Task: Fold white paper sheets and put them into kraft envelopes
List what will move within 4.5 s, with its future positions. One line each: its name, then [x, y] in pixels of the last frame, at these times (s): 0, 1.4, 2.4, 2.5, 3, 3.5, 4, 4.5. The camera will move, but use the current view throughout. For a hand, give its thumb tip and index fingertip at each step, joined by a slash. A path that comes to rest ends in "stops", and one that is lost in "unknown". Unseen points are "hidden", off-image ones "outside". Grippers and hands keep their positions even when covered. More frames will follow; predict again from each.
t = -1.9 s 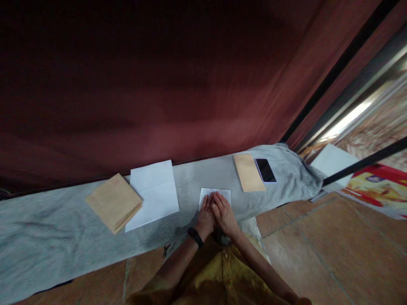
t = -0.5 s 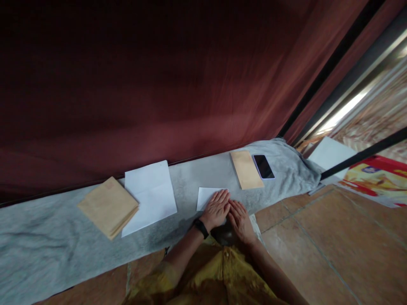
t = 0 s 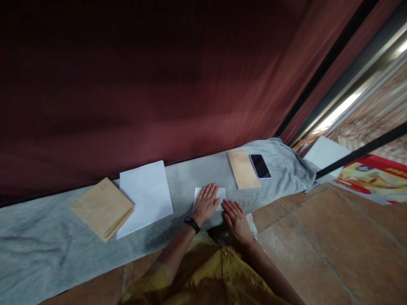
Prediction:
left hand: [218, 200]/[219, 188] [197, 212]/[207, 205] unknown
right hand: [225, 216]/[221, 204] [223, 215]/[218, 204] [222, 197]/[221, 196] [220, 197]/[220, 195] [218, 196]/[216, 192] [201, 200]/[199, 191] [210, 198]/[212, 186] [213, 198]/[214, 186]

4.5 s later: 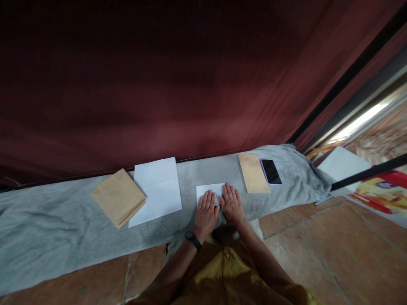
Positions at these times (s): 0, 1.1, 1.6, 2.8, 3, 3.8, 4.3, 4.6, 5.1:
left hand: [216, 207]/[214, 194] [217, 205]/[215, 193] [210, 199]/[205, 186] [213, 200]/[207, 187] [213, 200]/[207, 187] [215, 208]/[212, 194] [214, 219]/[215, 204] [212, 220]/[210, 204] [211, 216]/[206, 201]
right hand: [221, 199]/[223, 187] [218, 202]/[216, 190] [217, 202]/[217, 189] [221, 200]/[221, 187] [223, 199]/[224, 188] [222, 212]/[221, 199] [215, 215]/[214, 201] [219, 215]/[220, 201] [225, 214]/[225, 200]

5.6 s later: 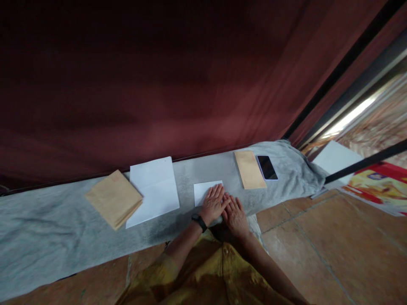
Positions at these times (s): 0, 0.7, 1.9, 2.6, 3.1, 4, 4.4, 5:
left hand: [227, 202]/[224, 189] [209, 198]/[201, 187] [206, 203]/[200, 191] [206, 207]/[206, 195] [203, 208]/[209, 200] [196, 195]/[195, 186] [196, 195]/[199, 187] [213, 204]/[213, 192]
right hand: [223, 211]/[221, 198] [222, 211]/[222, 197] [209, 197]/[210, 184] [220, 198]/[222, 186] [222, 198]/[222, 186] [224, 193]/[222, 192] [224, 192]/[225, 190] [223, 193]/[223, 187]

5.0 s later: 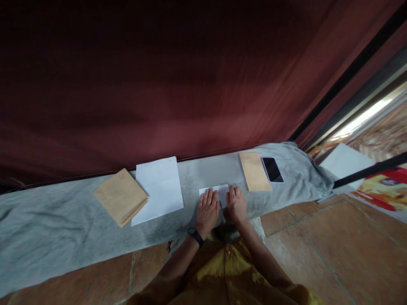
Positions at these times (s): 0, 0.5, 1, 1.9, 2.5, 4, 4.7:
left hand: [217, 204]/[218, 193] [214, 205]/[214, 192] [206, 204]/[201, 191] [211, 202]/[205, 190] [207, 205]/[206, 191] [207, 207]/[202, 194] [220, 219]/[220, 203]
right hand: [228, 194]/[227, 189] [215, 199]/[215, 190] [223, 201]/[226, 188] [225, 201]/[226, 189] [209, 202]/[209, 192] [223, 201]/[226, 189] [225, 205]/[225, 192]

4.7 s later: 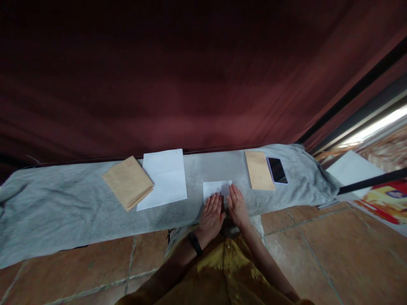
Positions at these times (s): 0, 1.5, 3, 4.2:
left hand: [221, 212]/[222, 197] [217, 211]/[215, 194] [220, 201]/[221, 187] [211, 196]/[205, 184]
right hand: [227, 199]/[228, 187] [224, 204]/[224, 191] [218, 194]/[217, 185] [228, 194]/[232, 184]

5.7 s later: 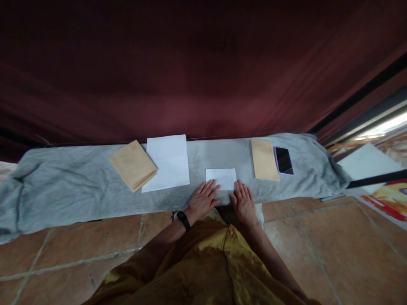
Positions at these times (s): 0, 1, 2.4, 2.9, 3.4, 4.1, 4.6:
left hand: [219, 202]/[221, 188] [217, 191]/[215, 178] [213, 176]/[215, 175] [207, 171]/[209, 162] [220, 186]/[220, 173] [213, 185]/[210, 172] [206, 184]/[203, 172]
right hand: [232, 196]/[235, 183] [226, 184]/[228, 173] [238, 182]/[234, 180] [233, 177]/[232, 177] [228, 177]/[229, 171] [223, 181]/[227, 170] [226, 182]/[231, 170]

